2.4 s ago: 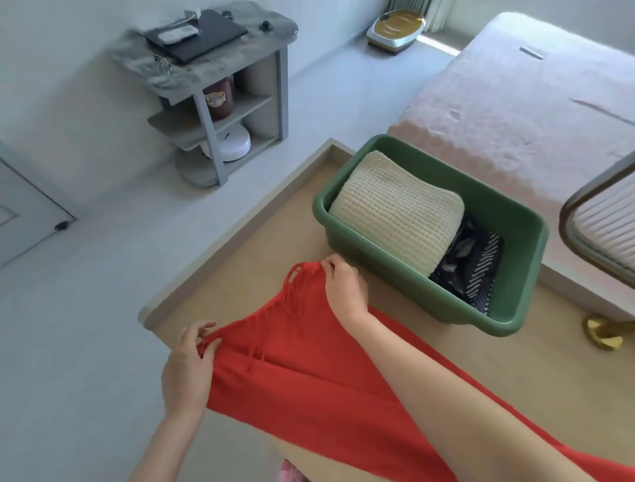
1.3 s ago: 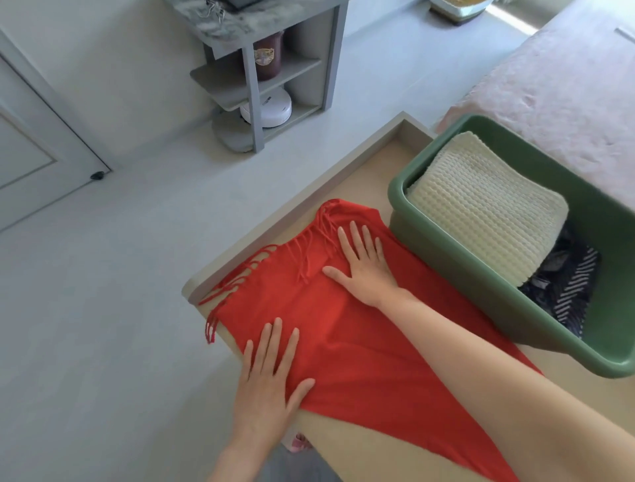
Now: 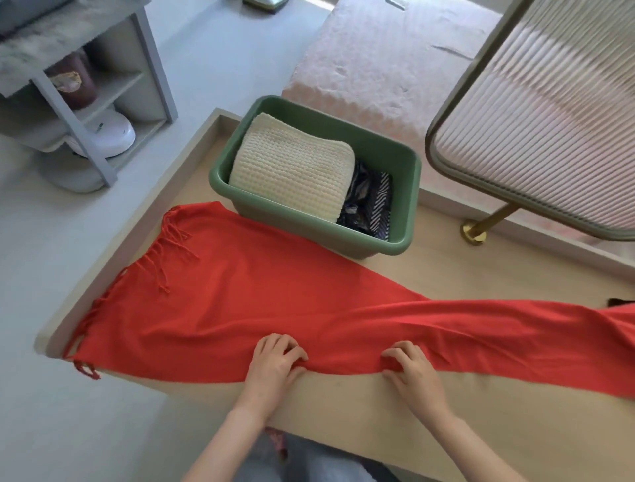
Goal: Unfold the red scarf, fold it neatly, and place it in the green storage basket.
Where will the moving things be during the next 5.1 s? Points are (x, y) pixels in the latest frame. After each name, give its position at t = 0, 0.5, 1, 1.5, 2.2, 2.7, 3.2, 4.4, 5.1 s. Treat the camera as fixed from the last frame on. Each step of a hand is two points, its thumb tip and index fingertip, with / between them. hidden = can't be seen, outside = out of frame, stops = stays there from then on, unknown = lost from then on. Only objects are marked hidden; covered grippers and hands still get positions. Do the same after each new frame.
red fringed scarf: (327, 318) (344, 328) (371, 351) (375, 355) (350, 347) (430, 386) (457, 394) (533, 424) (578, 422)
left hand: (305, 377)/(304, 363) (307, 375)/(299, 377) (365, 320)/(378, 300) (371, 315)/(367, 281) (426, 350)/(435, 323) (439, 363)/(437, 324) (464, 351)/(471, 323) (551, 360)/(548, 338) (588, 352)/(596, 341)
right hand: (387, 382)/(384, 361) (400, 388)/(397, 392) (404, 414)/(409, 394) (422, 450)/(427, 454) (512, 416)/(532, 427) outside (595, 473)/outside outside outside

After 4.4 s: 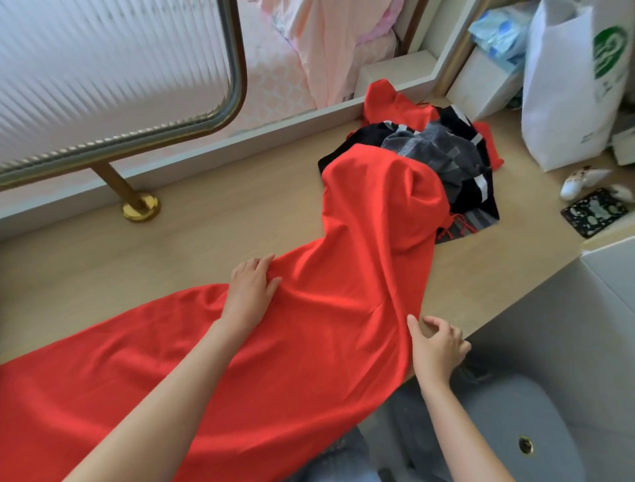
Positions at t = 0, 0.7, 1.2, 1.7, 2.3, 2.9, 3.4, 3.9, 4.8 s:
red fringed scarf: (293, 353) (320, 319) (325, 316) (337, 312) (357, 305) (347, 302) (327, 316) (319, 317) (264, 331)
left hand: (277, 278)/(269, 256) (304, 240)/(301, 226) (320, 224)/(314, 216) (352, 224)/(339, 206) (369, 201)/(370, 185) (355, 208)/(353, 199) (330, 243)/(309, 226) (313, 232)/(323, 228) (333, 282)/(345, 268)
right hand: (412, 316)/(425, 318) (438, 329)/(444, 332) (449, 330)/(461, 327) (439, 276)/(447, 281) (476, 291)/(487, 287) (422, 210)/(422, 204) (391, 243)/(403, 234) (385, 232)/(387, 227) (363, 286)/(368, 287)

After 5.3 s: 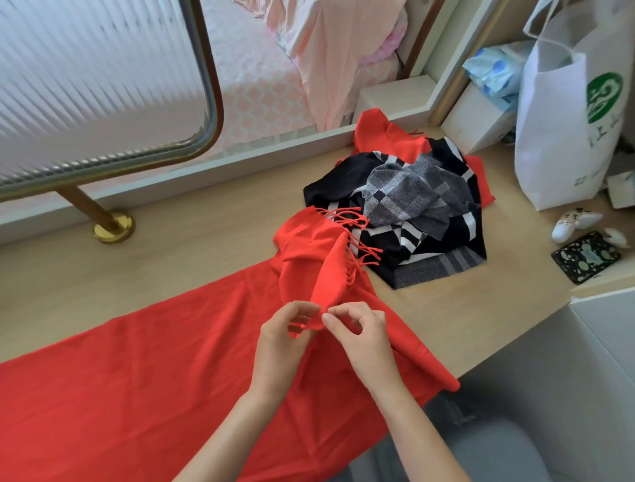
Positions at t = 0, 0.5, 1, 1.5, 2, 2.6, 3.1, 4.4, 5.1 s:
red fringed scarf: (228, 373) (202, 378) (208, 406) (159, 451) outside outside outside outside outside
left hand: (314, 330)/(321, 310) (268, 312)/(276, 314) (175, 369)/(187, 363) (113, 441)/(127, 428) outside outside outside outside outside
right hand: (322, 316)/(322, 317) (350, 266)/(322, 238) (309, 258)/(295, 253) (245, 250)/(233, 242) (76, 337)/(57, 334) (122, 332)/(83, 333) (56, 363)/(46, 367) outside outside

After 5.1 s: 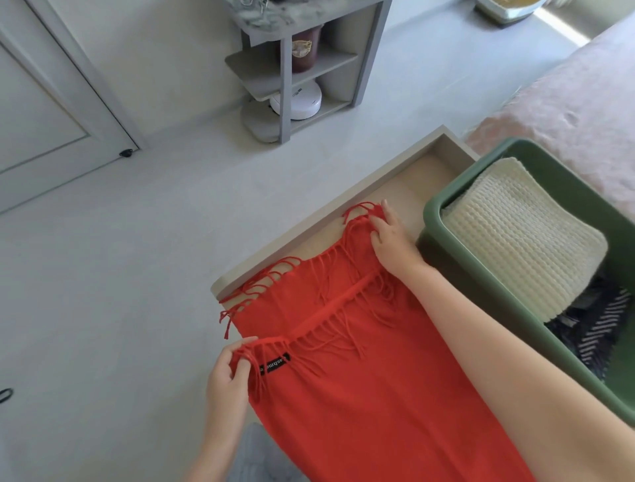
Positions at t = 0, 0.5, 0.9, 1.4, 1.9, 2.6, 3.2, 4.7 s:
red fringed scarf: (377, 373) (381, 375) (383, 379) (366, 364) (365, 363) (378, 366) (386, 348) (412, 388)
left hand: (245, 357)/(259, 340) (246, 370)/(256, 364) (237, 357)/(249, 353) (247, 316)/(250, 313) (234, 315)/(233, 315) (240, 327)/(249, 326) (245, 317)/(243, 331) (252, 338)/(259, 316)
right hand: (379, 231)/(372, 211) (406, 273)/(384, 256) (407, 237)/(393, 231) (376, 230)/(361, 212) (306, 296)/(296, 272) (266, 310)/(270, 303) (260, 286)/(278, 286) (379, 399)/(393, 402)

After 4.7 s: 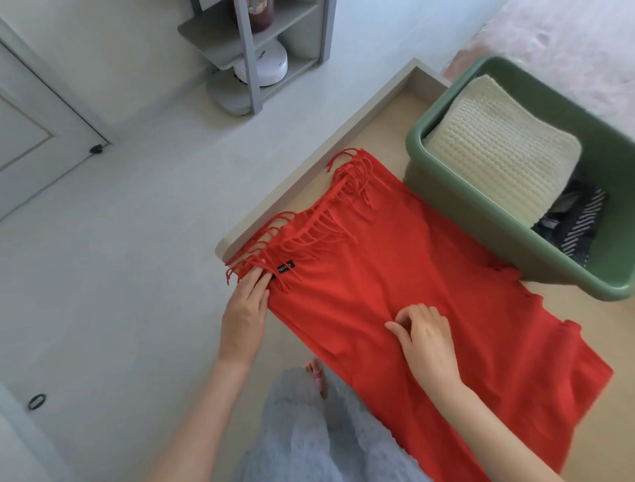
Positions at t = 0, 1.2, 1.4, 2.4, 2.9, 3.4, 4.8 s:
red fringed scarf: (417, 308) (424, 323) (426, 322) (421, 324) (422, 323) (417, 322) (386, 296)
left hand: (263, 292)/(266, 272) (285, 314)/(278, 307) (278, 303)/(275, 306) (332, 299)/(316, 264) (344, 296)/(331, 262) (342, 285)/(327, 259) (335, 246)/(329, 220)
right hand: (389, 325)/(401, 324) (365, 383)/(375, 391) (364, 382)/(375, 390) (451, 300)/(459, 301) (474, 307)/(481, 313) (390, 249)/(380, 240) (383, 166)/(368, 153)

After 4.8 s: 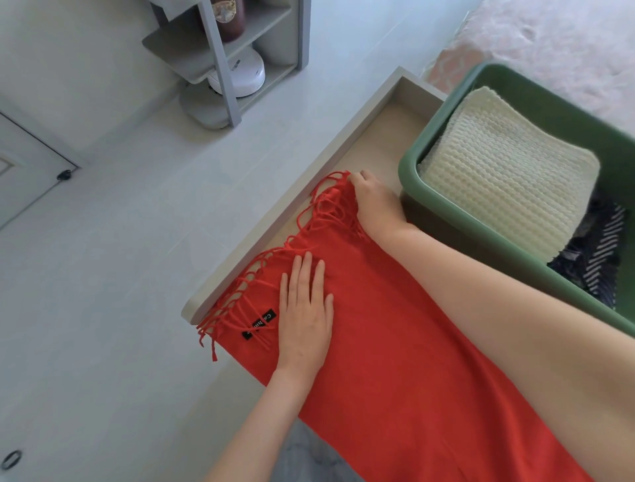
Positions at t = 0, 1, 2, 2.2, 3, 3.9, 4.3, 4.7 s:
red fringed scarf: (387, 348) (388, 340) (397, 344) (398, 346) (409, 357) (504, 422) outside outside
left hand: (325, 292)/(315, 261) (327, 294)/(304, 261) (335, 291)/(335, 260) (344, 283)/(332, 247) (370, 307)/(362, 270) (497, 414)/(495, 369) outside/(595, 447) outside/(623, 459)
right hand: (373, 193)/(354, 178) (359, 188)/(339, 185) (365, 228)/(363, 207) (356, 255)/(368, 222) (395, 314)/(404, 279) (536, 441)/(554, 398) outside outside

